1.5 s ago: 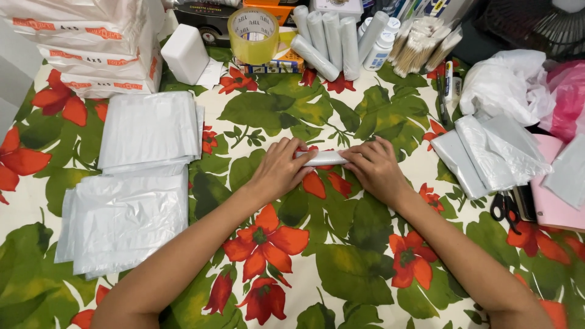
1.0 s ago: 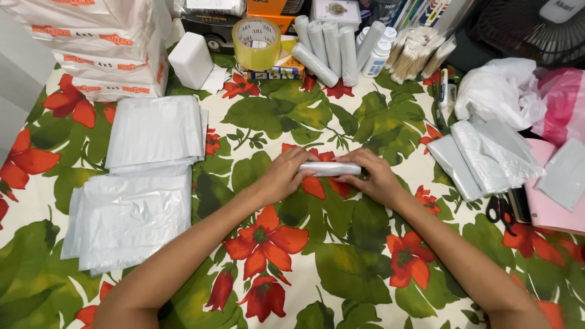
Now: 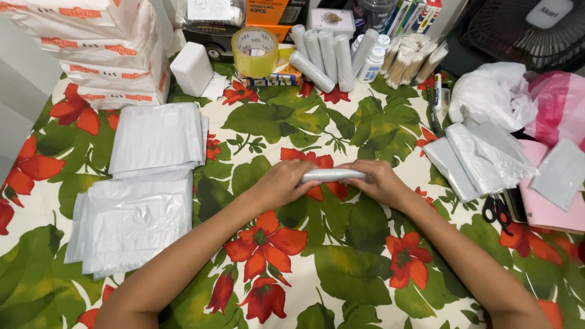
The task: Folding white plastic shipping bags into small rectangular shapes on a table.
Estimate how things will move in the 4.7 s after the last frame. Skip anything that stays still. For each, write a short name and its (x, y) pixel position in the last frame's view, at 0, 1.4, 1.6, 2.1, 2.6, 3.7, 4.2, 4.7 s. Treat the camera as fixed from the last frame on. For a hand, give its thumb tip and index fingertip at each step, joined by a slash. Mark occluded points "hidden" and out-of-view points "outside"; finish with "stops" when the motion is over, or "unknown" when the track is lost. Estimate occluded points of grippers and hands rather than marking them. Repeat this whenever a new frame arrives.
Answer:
rolled white plastic bag: (333, 175) (374, 126) stops
long white plastic bag strip: (489, 157) (489, 157) (489, 157) (489, 157) (483, 158) (475, 154) (465, 156) (462, 156)
left hand: (315, 185)/(316, 171) (308, 176)/(320, 173) (306, 177)/(320, 173) (307, 180)/(319, 178) (308, 182)/(316, 183) stops
right hand: (343, 181)/(336, 169) (383, 121)/(391, 110) (403, 134)/(403, 126) (422, 172)/(441, 146) (423, 140)/(435, 108) (458, 160)/(461, 144) (503, 155)/(514, 136) (477, 166)/(489, 156)

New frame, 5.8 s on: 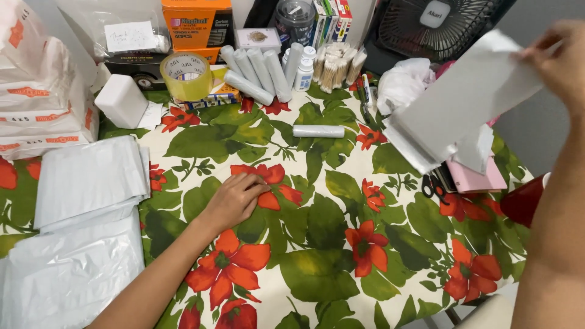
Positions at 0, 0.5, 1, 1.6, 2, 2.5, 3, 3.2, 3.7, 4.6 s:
long white plastic bag strip: (462, 99) (404, 115) (296, 146) (254, 210) (256, 202) (247, 192) (261, 184) (265, 185) (230, 100) (164, 107)
long white plastic bag strip: hidden hidden hidden hidden hidden (261, 207) (281, 264) (307, 264) (419, 124) (357, 165)
left hand: (259, 193)/(268, 188) (260, 191)/(273, 189) (239, 174)/(296, 187) (246, 163)/(253, 167) (232, 153)/(240, 159) (220, 157)/(202, 150) (282, 184)/(263, 142) (282, 173)/(268, 156) (144, 48)/(142, 59) (176, 14)/(199, 25)

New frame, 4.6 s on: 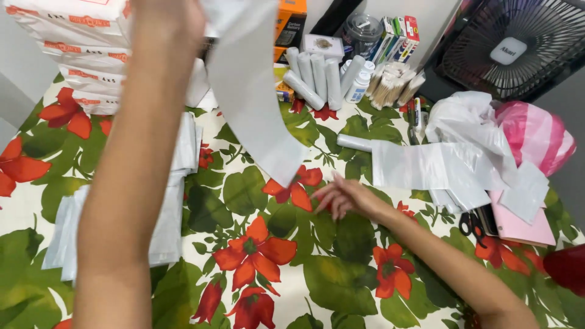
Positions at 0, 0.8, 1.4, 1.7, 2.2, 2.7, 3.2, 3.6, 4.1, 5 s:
rolled white plastic bag: (357, 143) (357, 143) (357, 143) (354, 147) (358, 131) (308, 171) (295, 190) (295, 191) (303, 190) (302, 193)
long white plastic bag strip: (249, 91) (297, 140) (290, 128) (291, 137) (293, 144) (290, 137) (291, 149) stops
left hand: (282, 11)/(297, 25) (295, 262)/(296, 257) (316, 187)/(314, 152) (309, 162)/(311, 141) (302, 134)/(309, 126) (296, 173)/(295, 158) (270, 191)/(286, 182) (260, 195)/(285, 184) (285, 207)/(292, 193) (286, 197)/(291, 192)
right hand: (335, 177)/(316, 193) (312, 55)/(313, 43) (330, 53)/(334, 49) (361, 159)/(356, 140) (364, 140)/(361, 122) (323, 178)/(315, 157) (320, 194)/(306, 190) (325, 196)/(307, 195) (329, 195)/(316, 189) (311, 206)/(313, 191)

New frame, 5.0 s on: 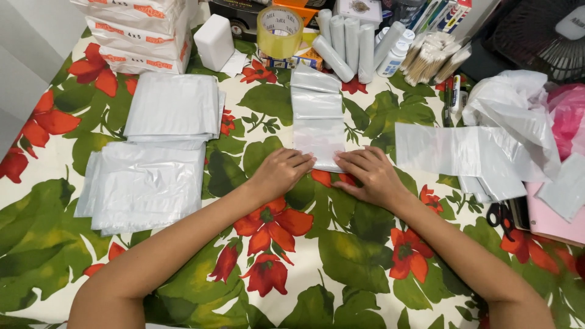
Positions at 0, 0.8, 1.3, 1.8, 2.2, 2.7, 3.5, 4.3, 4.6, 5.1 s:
left hand: (308, 168)/(313, 164) (314, 166)/(325, 166) (314, 169)/(321, 160) (312, 168)/(311, 161) (309, 161)/(315, 153) (315, 176)/(317, 167) (308, 172)/(321, 168) (311, 173)/(315, 167) stops
right hand: (333, 179)/(336, 164) (340, 165)/(339, 157) (336, 170)/(338, 163) (340, 171)/(343, 163) (341, 165)/(344, 156) (343, 165)/(346, 155) (340, 171)/(345, 162) (344, 176)/(343, 171) (345, 170)/(348, 160) (345, 177)/(348, 168)

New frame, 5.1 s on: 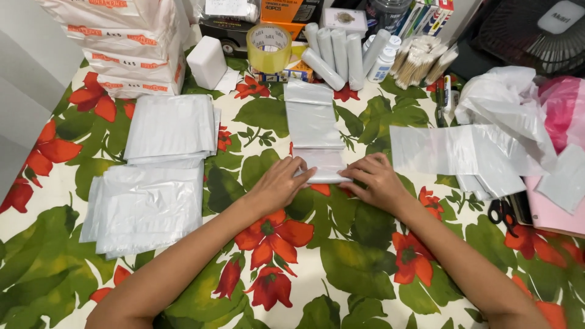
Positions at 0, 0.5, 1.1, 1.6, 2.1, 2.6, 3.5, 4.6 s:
long white plastic bag strip: (314, 133) (316, 132) (315, 129) (316, 133) (315, 132) (315, 132) (321, 136) (326, 138)
left hand: (306, 183)/(312, 175) (302, 178)/(312, 175) (302, 175)/(308, 167) (301, 183)/(311, 174) (303, 178)/(310, 172) (307, 178)/(315, 165) (319, 167)/(322, 160) (317, 167)/(343, 152)
right hand: (341, 184)/(343, 176) (344, 177)/(349, 168) (342, 176)/(344, 168) (341, 174)/(346, 167) (342, 177)/(343, 169) (342, 167)/(349, 155) (339, 188)/(339, 175) (343, 208)/(349, 175)

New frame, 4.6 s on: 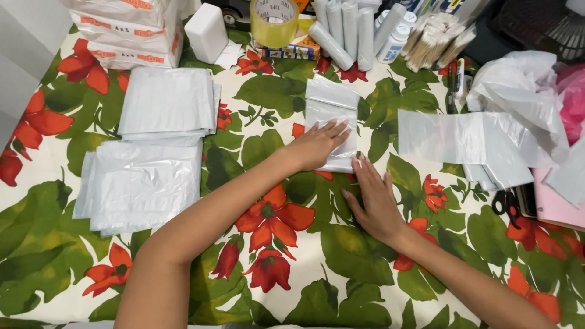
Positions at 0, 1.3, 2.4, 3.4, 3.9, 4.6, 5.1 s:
rolled white plastic bag: (335, 167) (323, 166) (330, 166) (338, 162) (336, 160) (337, 152) (336, 152)
left hand: (321, 149)/(348, 135) (323, 146)/(357, 132) (298, 166)/(320, 150) (317, 162)/(331, 146) (317, 172)/(323, 156) (308, 152)/(326, 146) (312, 156)/(322, 148)
right hand: (345, 194)/(354, 160) (344, 185)/(342, 165) (356, 175)/(352, 166) (359, 167)/(360, 159) (354, 169)/(355, 157) (358, 155)/(363, 147) (355, 157)/(357, 150)

